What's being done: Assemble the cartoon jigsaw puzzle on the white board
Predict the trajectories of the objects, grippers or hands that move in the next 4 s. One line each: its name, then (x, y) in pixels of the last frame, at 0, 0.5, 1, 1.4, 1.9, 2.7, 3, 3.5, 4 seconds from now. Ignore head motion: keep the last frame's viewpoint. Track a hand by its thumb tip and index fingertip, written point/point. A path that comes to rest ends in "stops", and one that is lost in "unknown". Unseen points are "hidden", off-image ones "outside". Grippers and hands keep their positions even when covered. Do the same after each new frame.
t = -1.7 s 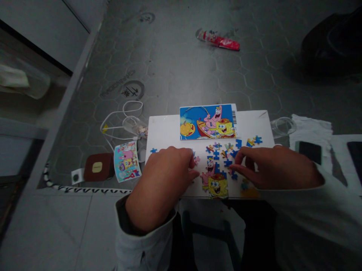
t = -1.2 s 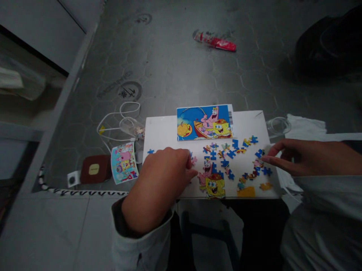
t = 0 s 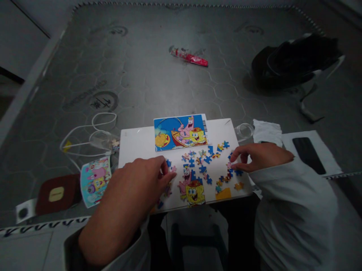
left hand: (169, 172)/(161, 176) (168, 171)/(160, 175) (170, 169)/(163, 172) (170, 169)/(162, 172) (171, 168)/(164, 170) (170, 169)/(163, 170) (170, 168)/(162, 171) (168, 167)/(161, 169) (157, 160)/(153, 159)
right hand: (231, 165)/(233, 161) (225, 159)/(228, 158) (211, 167)/(211, 162) (200, 168)/(194, 161) (199, 165)/(192, 159) (208, 169)/(204, 163) (213, 169)/(210, 163) (211, 167)/(211, 162) (200, 160)/(203, 156)

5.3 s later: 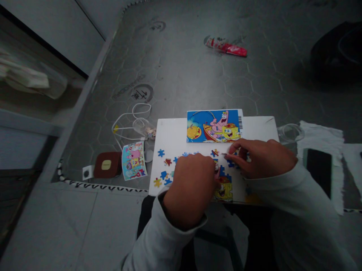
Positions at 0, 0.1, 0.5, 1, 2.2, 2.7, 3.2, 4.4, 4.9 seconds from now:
pink patterned jigsaw piece: (226, 156) (227, 154) (224, 165) (217, 174) (210, 182) (210, 183) (210, 185) hidden (213, 190)
left hand: (215, 178)/(206, 174) (216, 176)/(206, 171) (217, 168)/(215, 168) (207, 181)/(209, 184) (201, 175)/(197, 175) (203, 174)/(196, 175) (206, 179)/(197, 179) (212, 178)/(203, 176) (196, 172)/(189, 174)
right hand: (228, 154)/(232, 153) (231, 154)/(234, 153) (227, 168)/(230, 171) (220, 173)/(222, 174) (217, 177)/(223, 179) (219, 178)/(223, 179) (219, 179)/(223, 179) (222, 179)/(222, 179) (225, 173)/(227, 174)

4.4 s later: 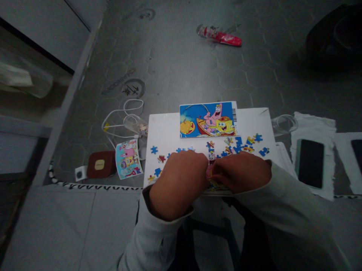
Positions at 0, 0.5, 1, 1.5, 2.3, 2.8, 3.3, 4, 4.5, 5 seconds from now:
left hand: (207, 172)/(198, 171) (191, 168)/(183, 169) (189, 165)/(181, 167) (189, 165)/(182, 167) (189, 166)/(182, 171) (188, 166)/(182, 168) (188, 165)/(182, 168) (188, 164)/(181, 167) (189, 164)/(181, 167) (173, 146)/(175, 146)
right hand: (218, 173)/(217, 173) (220, 167)/(222, 168) (230, 160)/(233, 162) (225, 164)/(230, 166) (230, 161)/(230, 159) (233, 155)/(230, 150) (231, 156)/(227, 149) (231, 156)/(228, 150) (230, 155)/(225, 150) (231, 156)/(228, 151)

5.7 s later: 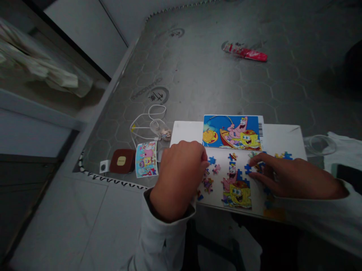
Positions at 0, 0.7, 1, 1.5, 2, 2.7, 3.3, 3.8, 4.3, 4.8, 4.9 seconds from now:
left hand: (204, 162)/(202, 163) (198, 169)/(200, 167) (196, 166)/(199, 167) (191, 161)/(193, 163) (182, 158)/(181, 159) (183, 161)/(184, 159) (190, 165)/(193, 161) (191, 165)/(193, 163) (189, 161)/(194, 157) (181, 161)/(180, 155) (181, 162)/(179, 156)
right hand: (251, 172)/(249, 166) (252, 173)/(250, 166) (252, 172)/(250, 166) (251, 172)/(250, 166) (253, 172)/(251, 167) (254, 172)/(256, 169) (252, 170)/(252, 165) stops

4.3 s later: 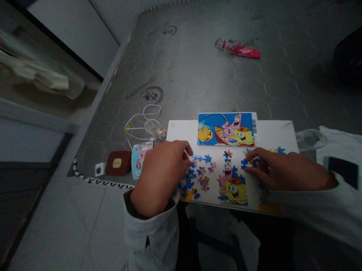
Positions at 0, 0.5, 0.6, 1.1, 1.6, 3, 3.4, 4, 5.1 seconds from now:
left hand: (185, 160)/(190, 156) (177, 160)/(176, 155) (177, 161)/(175, 156) (181, 161)/(180, 157) (183, 155)/(183, 153) (188, 152)/(187, 151) (190, 153)/(189, 152) (193, 154)/(194, 152) (210, 147)/(206, 143)
right hand: (248, 167)/(246, 160) (248, 167)/(247, 160) (247, 167)/(246, 160) (247, 168)/(247, 161) (247, 165)/(247, 161) (248, 163)/(248, 158) (249, 163)/(247, 157) (266, 163)/(264, 154) (289, 173)/(288, 168)

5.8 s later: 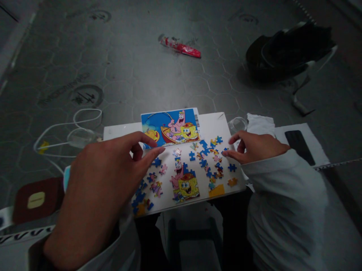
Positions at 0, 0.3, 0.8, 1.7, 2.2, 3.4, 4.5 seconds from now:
blue patterned jigsaw piece: (226, 151) (226, 153) (213, 152) (186, 163) (191, 160) (183, 168) (181, 171)
left hand: (156, 147)/(151, 147) (157, 147)/(152, 147) (168, 153)/(163, 152) (172, 165)/(169, 169) (167, 164)/(165, 169) (175, 167)/(179, 166) (172, 169)/(180, 170)
right hand: (224, 152)/(230, 145) (224, 154)/(231, 151) (210, 156)/(221, 151) (187, 161)/(189, 167) (192, 158)/(196, 162) (187, 168)/(187, 169) (184, 170)/(186, 171)

